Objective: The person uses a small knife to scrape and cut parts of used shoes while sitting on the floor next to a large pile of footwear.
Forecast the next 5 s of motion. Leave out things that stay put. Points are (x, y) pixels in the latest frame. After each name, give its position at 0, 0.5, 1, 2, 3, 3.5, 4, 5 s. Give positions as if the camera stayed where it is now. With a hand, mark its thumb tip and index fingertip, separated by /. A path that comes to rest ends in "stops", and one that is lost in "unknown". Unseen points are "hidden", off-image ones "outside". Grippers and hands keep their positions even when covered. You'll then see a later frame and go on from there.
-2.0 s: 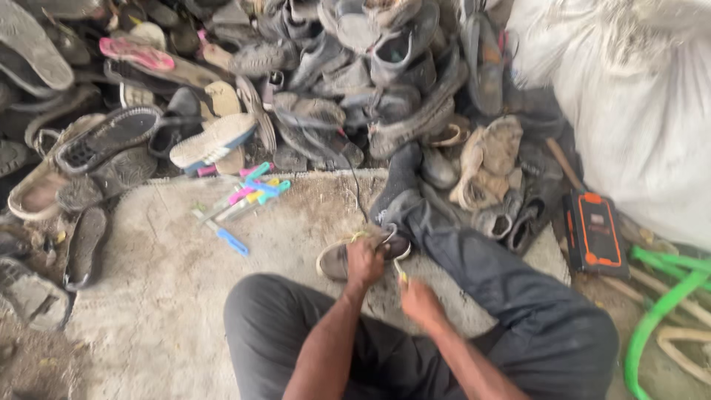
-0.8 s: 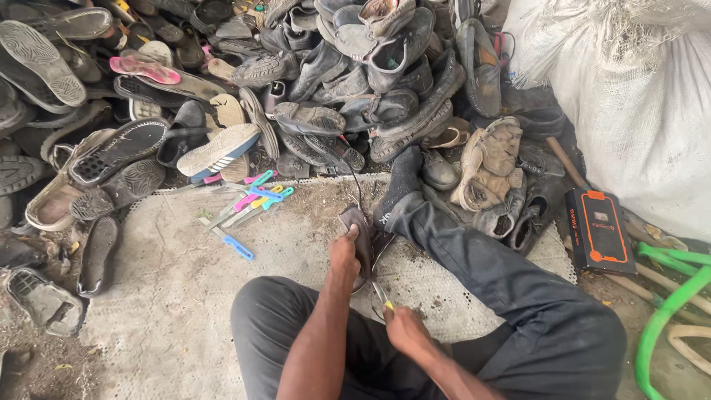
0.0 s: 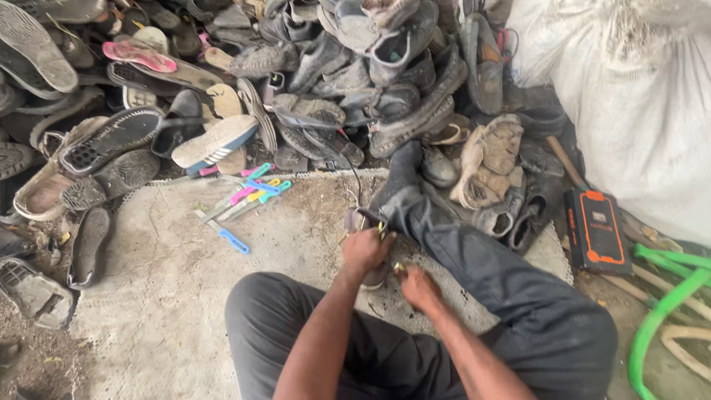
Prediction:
yellow-handled knife: (399, 268) (407, 286) (396, 292) (389, 309) (389, 309) (396, 312) (388, 311) (401, 274)
left hand: (394, 236)/(378, 245) (375, 228)/(374, 238) (378, 232)/(379, 233) (371, 230)/(376, 229) (369, 266)/(390, 250) (397, 277)/(386, 274) (401, 277)/(385, 277) (364, 247)/(347, 212)
right hand: (398, 267)/(403, 272) (408, 296)/(414, 298) (394, 298)/(398, 301) (387, 316)/(391, 326) (386, 319)/(382, 325) (391, 320)/(385, 330) (381, 311)/(375, 315) (403, 289)/(406, 274)

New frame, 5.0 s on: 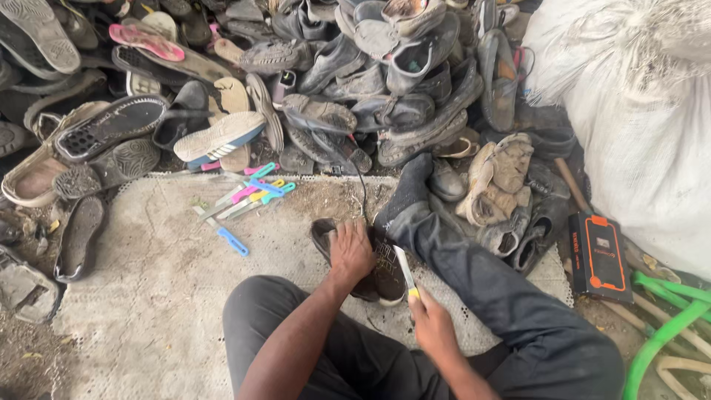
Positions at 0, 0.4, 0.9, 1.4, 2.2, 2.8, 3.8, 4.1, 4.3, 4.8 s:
yellow-handled knife: (410, 282) (382, 236) (381, 241) (383, 245) (399, 286) (366, 258) (388, 290) (421, 312) (424, 309) (392, 276)
brown shoe with white-edged sole: (380, 264) (373, 265) (374, 267) (374, 267) (379, 259) (373, 252) (384, 260) stops
brown shoe upper: hidden hidden hidden hidden hidden hidden (337, 323) (339, 329) (329, 342) (330, 248)
left hand: (372, 252)/(358, 215) (370, 233)/(360, 236) (367, 233)/(361, 239) (368, 231)/(360, 238) (357, 245)/(346, 246) (349, 240)/(338, 246) (367, 291)/(355, 304) (355, 302)/(347, 310) (338, 316)/(335, 319) (333, 220)/(325, 218)
right hand: (412, 298)/(414, 282) (388, 249)/(388, 241) (390, 255)/(387, 243) (389, 261)/(382, 248) (408, 300)/(398, 282) (374, 266)/(362, 257) (410, 313)/(394, 293) (452, 339)/(429, 312) (449, 335)/(433, 304) (394, 282)/(397, 276)

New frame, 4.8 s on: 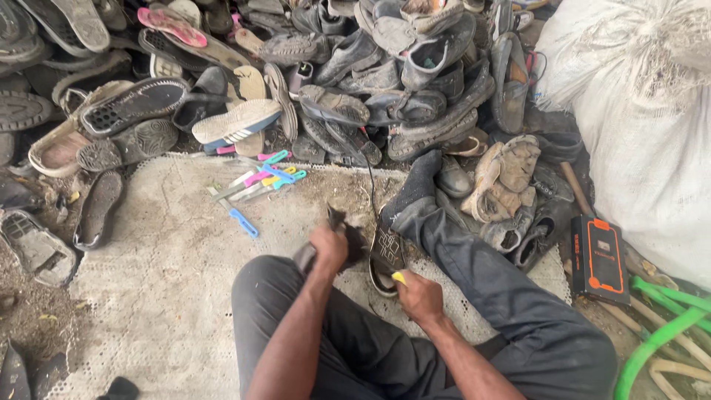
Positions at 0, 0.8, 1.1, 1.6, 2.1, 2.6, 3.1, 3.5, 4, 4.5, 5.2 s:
yellow-handled knife: (393, 272) (434, 254) (403, 264) (421, 260) (403, 261) (378, 286) (380, 278) (402, 253) (396, 264) (392, 263) (388, 262)
brown shoe with white-edged sole: (387, 256) (387, 256) (387, 256) (384, 264) (276, 185) hidden hidden hidden hidden hidden hidden
brown shoe upper: (336, 242) (121, 222) hidden hidden hidden hidden hidden hidden hidden hidden hidden
beige strapped sandal: (281, 100) (281, 100) (281, 100) (281, 100) (281, 100) (281, 76) (312, 139) (357, 212) (363, 231) (359, 234) (358, 236)
left hand: (340, 216)/(333, 213) (204, 271)/(202, 244) (255, 328)/(237, 305) (370, 278)/(368, 281) (255, 215)/(258, 213) (290, 119)/(275, 118) (308, 190)/(295, 190) (363, 219)/(353, 204) (374, 225)/(360, 217) (367, 221)/(362, 223) (367, 222)/(364, 225)
right hand: (395, 278)/(398, 273) (422, 262)/(420, 261) (398, 277)/(404, 277) (413, 273)/(414, 271) (398, 274)/(399, 273) (382, 295)/(382, 283) (384, 287)/(387, 277) (397, 262)/(400, 266) (398, 273)/(397, 269) (395, 267)/(391, 261) (391, 268)/(389, 262)

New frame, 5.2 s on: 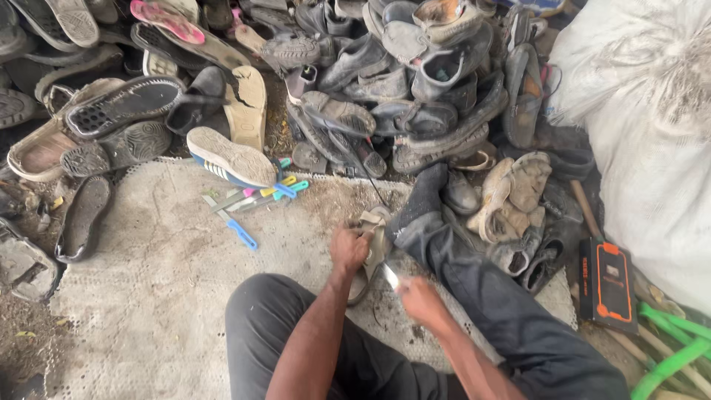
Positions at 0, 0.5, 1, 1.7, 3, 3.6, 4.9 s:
yellow-handled knife: (394, 281) (384, 297) (371, 294) (413, 294) (419, 283) (402, 269) (381, 306)
left hand: (372, 236)/(368, 239) (369, 234)/(367, 233) (365, 229)/(359, 237) (347, 257)/(339, 254) (397, 268)/(383, 265) (389, 258)/(380, 255) (376, 236)/(366, 239)
right hand: (398, 288)/(395, 281) (391, 307)/(387, 297) (383, 308)/(381, 307) (418, 311)/(419, 298) (420, 294)/(418, 285) (408, 276)/(402, 271) (386, 313)/(385, 311)

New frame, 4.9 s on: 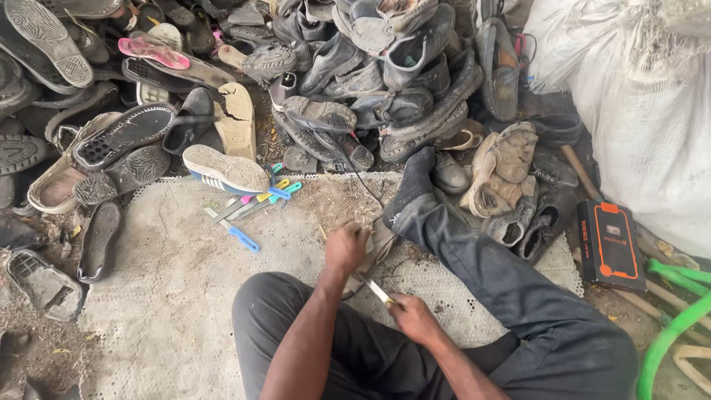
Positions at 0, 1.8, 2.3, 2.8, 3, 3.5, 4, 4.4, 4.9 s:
yellow-handled knife: (382, 296) (401, 277) (400, 269) (410, 263) (430, 250) (388, 263) (388, 267) (405, 259) (412, 256)
beige strapped sandal: (362, 258) (366, 261) (366, 261) (375, 262) (344, 273) hidden hidden hidden hidden
blue sneaker with white stripes: (226, 171) (226, 171) (226, 171) (226, 171) (226, 171) (233, 169) (232, 169) (358, 234) (364, 242)
left hand: (368, 228)/(360, 233) (225, 257)/(219, 246) (263, 335)/(246, 311) (360, 255)/(357, 272) (321, 269)/(323, 281) (201, 136)/(184, 133) (254, 184)/(234, 189) (385, 256)/(359, 233) (343, 216)/(345, 203)
right hand: (388, 302)/(387, 300) (401, 292)/(396, 290) (401, 284)/(397, 277) (414, 279)/(407, 274) (427, 268)/(422, 260) (391, 276)/(392, 270) (389, 279)/(390, 273) (407, 269)/(406, 268) (412, 271)/(409, 266)

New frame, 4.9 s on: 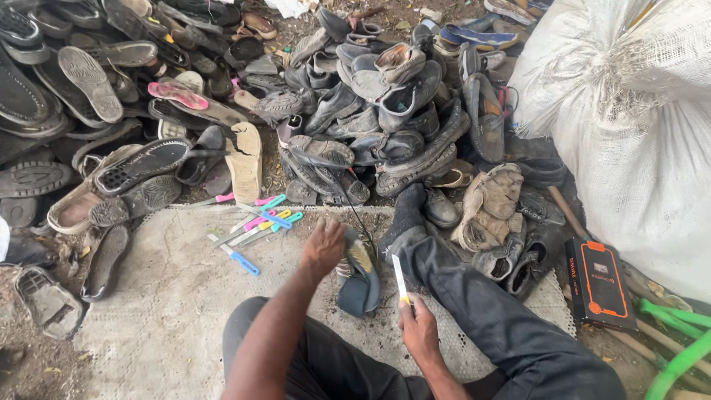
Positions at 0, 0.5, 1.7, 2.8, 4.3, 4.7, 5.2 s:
yellow-handled knife: (402, 289) (392, 292) (371, 273) (373, 299) (368, 316) (364, 313) (353, 325)
blue sneaker with white stripes: (357, 273) (349, 273) (339, 276) (338, 273) (345, 273) stops
left hand: (338, 248)/(341, 235) (341, 282)/(334, 278) (361, 282)/(356, 285) (360, 277)/(357, 271) (361, 270)/(359, 267) (362, 269)/(362, 267) (355, 259)/(359, 256)
right hand: (402, 304)/(399, 299) (392, 308)/(388, 302) (375, 285)/(381, 286) (373, 310)/(378, 307) (367, 325)/(371, 323) (364, 320)/(358, 326) (351, 337)/(349, 344)

